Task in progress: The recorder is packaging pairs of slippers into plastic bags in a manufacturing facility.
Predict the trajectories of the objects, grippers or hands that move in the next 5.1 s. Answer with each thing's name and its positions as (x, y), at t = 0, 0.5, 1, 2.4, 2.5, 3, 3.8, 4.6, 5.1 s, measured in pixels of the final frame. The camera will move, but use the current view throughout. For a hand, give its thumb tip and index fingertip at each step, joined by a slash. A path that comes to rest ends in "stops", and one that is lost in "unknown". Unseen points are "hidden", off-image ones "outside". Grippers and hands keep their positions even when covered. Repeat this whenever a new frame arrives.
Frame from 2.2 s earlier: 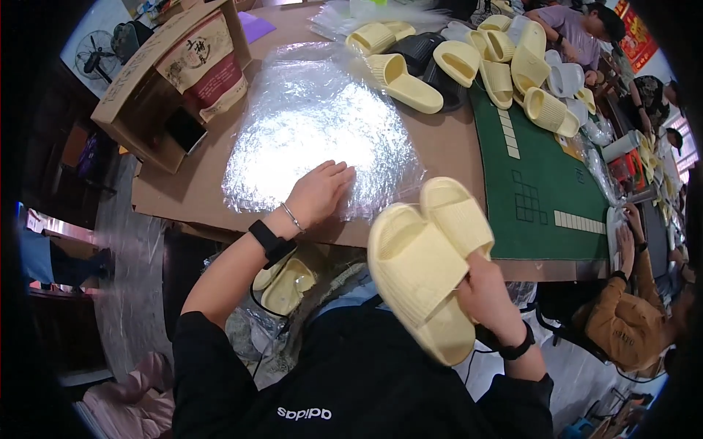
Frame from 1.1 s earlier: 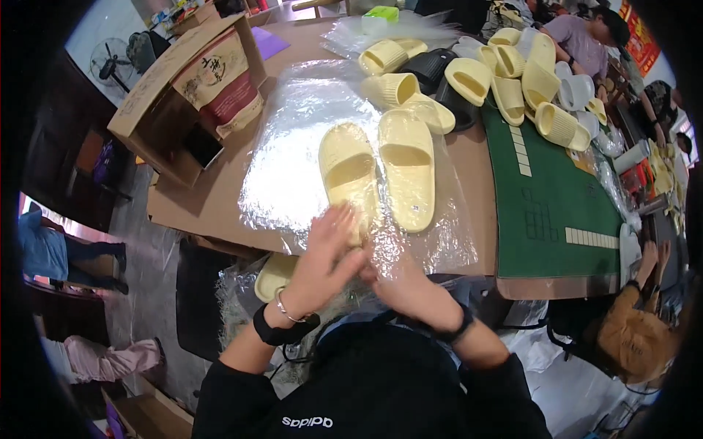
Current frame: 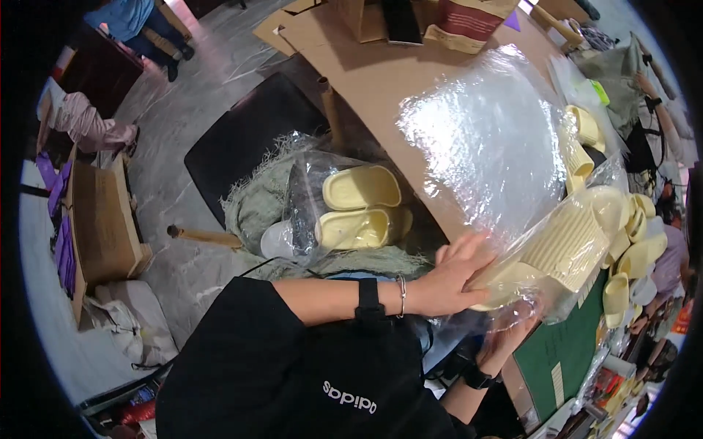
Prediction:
pair of yellow slippers: (555, 250) (488, 151) (304, 184) (355, 207) (362, 223) stops
clear plastic bag: (544, 258) (491, 161) (309, 188) (340, 202) (352, 217) stops
yellow slipper: (609, 205) (609, 205) (609, 205) (609, 205) (609, 205) (609, 205) (606, 217) (543, 264) (511, 248)
yellow slipper: (613, 242) (613, 242) (613, 242) (613, 242) (613, 242) (613, 242) (613, 242) (568, 225) (544, 214)
left hand: (479, 290)/(494, 248) (419, 294)/(422, 236) (284, 275)/(281, 249) (292, 269)/(301, 246) (292, 268)/(300, 247) (466, 221)/(487, 201) (448, 225)/(482, 196) (453, 223)/(487, 194) (468, 229)/(495, 186)
right hand: (520, 303)/(535, 289) (451, 271)/(496, 243) (352, 230)/(346, 170) (358, 253)/(355, 231) (379, 254)/(379, 226) (510, 309)/(517, 298) (587, 246)/(584, 247) (589, 209)/(574, 214) (532, 254)/(541, 230)

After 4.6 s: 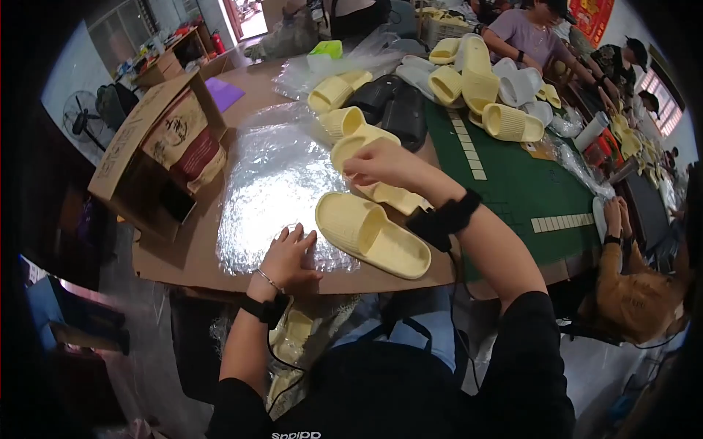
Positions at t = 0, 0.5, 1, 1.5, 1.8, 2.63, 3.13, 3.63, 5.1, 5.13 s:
yellow slipper: (371, 233) (370, 236) (398, 250) (423, 262) (422, 264) (410, 303) (374, 322) (326, 280) (274, 221) (266, 223)
yellow slipper: (377, 173) (372, 182) (425, 192) (458, 220) (459, 220) (445, 255) (400, 267) (356, 226) (324, 198) (319, 195)
clear plastic bag: (286, 198) (286, 198) (286, 198) (286, 198) (286, 198) (294, 203) (296, 206) (309, 217) (313, 230) (306, 229)
left hand: (317, 276)/(314, 234) (326, 269)/(308, 227) (309, 265)/(307, 232) (305, 267)/(312, 238) (309, 261)/(311, 234) (299, 264)/(308, 242) (296, 231)/(308, 228) (329, 281)/(351, 255) (277, 255)/(283, 246) (268, 262)/(274, 251)
right hand: (344, 164)/(351, 176) (385, 220)/(375, 197) (428, 229)/(425, 222) (445, 247)/(450, 231) (449, 249)/(452, 230) (441, 292)/(434, 266) (398, 300)/(389, 274) (341, 256)/(343, 251) (352, 237)/(344, 228) (347, 244)/(340, 234)

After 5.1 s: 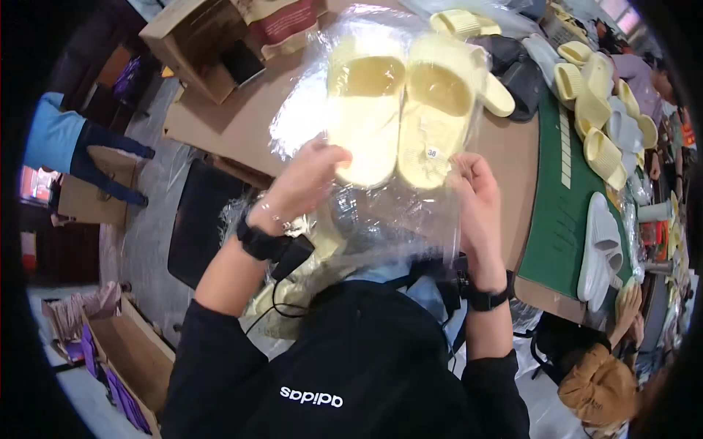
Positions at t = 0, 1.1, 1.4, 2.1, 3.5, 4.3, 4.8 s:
yellow slipper: (366, 112) (288, 224) (281, 232) (306, 225) (326, 254) stops
yellow slipper: (438, 112) (310, 259) (325, 249) (335, 236) (334, 259) stops
clear plastic bag: (398, 140) (297, 245) (302, 244) (317, 234) (316, 260) stops
pair of light gray slippers: (600, 250) (600, 250) (600, 250) (600, 250) (554, 216) (478, 252) (461, 238)
clear plastic bag: hidden (376, 106) (376, 106) (376, 106) (378, 111) (380, 106) (405, 122)
left hand: (344, 157)/(354, 148) (271, 243)/(253, 218) (317, 265)/(296, 218) (318, 258)/(309, 219) (398, 151)/(398, 159) (444, 151)/(449, 147) (465, 202)/(483, 188)
right hand: (444, 179)/(441, 164) (405, 219)/(414, 208) (411, 219)/(420, 206) (456, 265)/(463, 244) (562, 217)/(570, 216) (492, 269)/(495, 262) (472, 249)/(476, 242)

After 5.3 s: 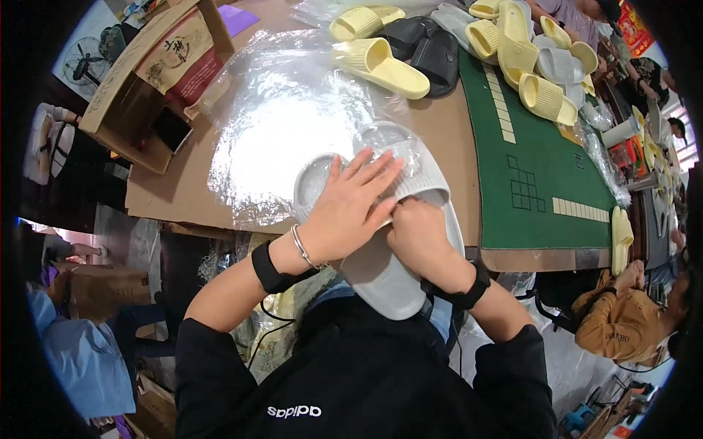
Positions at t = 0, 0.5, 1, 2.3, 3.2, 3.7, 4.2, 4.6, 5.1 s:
pair of light gray slippers: (381, 217) (382, 226) (382, 237) (368, 223) (350, 177) (352, 168) (336, 145) (333, 146) (335, 153)
clear plastic bag: (308, 137) (289, 135) (288, 130) (278, 136) (307, 146) (338, 170) (332, 159) (341, 167) (332, 168)
left hand: (387, 201)/(399, 163) (356, 177)/(368, 129) (377, 157)/(377, 150) (317, 168)/(333, 149) (388, 245)/(407, 222) (334, 258)/(345, 226) (329, 262)/(345, 243) (292, 232)/(285, 211) (306, 208)/(301, 207)
right hand: (391, 223)/(395, 218) (378, 242)/(379, 237) (386, 244)/(388, 237) (384, 248)/(385, 238) (362, 203)/(360, 181) (372, 259)/(378, 203) (345, 228)/(351, 183) (474, 221)/(472, 223) (395, 178)/(403, 163)

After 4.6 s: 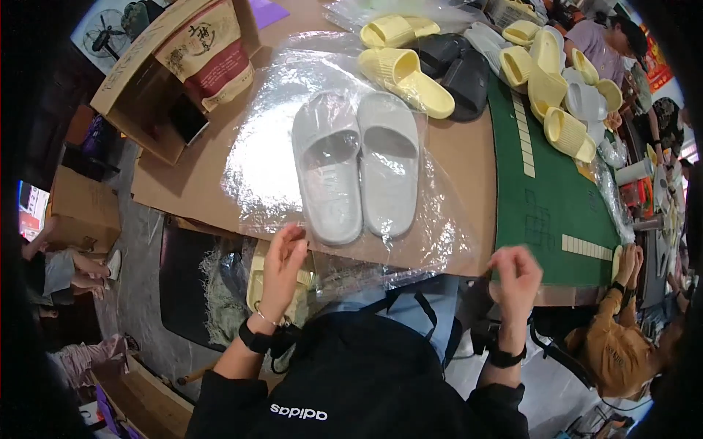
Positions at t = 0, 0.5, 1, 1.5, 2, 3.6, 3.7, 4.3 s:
pair of light gray slippers: (357, 165) (358, 171) (365, 192) (366, 188) (366, 191) (322, 232) (311, 226) (251, 312)
clear plastic bag: (362, 187) (353, 186) (360, 197) (362, 196) (369, 209) (323, 235) (311, 232) (253, 311)
left hand: (307, 248)/(300, 224) (322, 224)/(316, 221) (313, 238)/(312, 220) (322, 256)/(316, 228) (316, 272)/(318, 245) (304, 344)/(306, 322) (288, 332)/(288, 305) (301, 369)/(300, 367)
right hand: (487, 256)/(485, 258) (414, 202)/(423, 187) (402, 275)/(432, 240) (393, 264)/(427, 229) (476, 261)/(468, 247) (415, 275)/(407, 250) (411, 271)/(406, 242) (273, 281)/(258, 267)

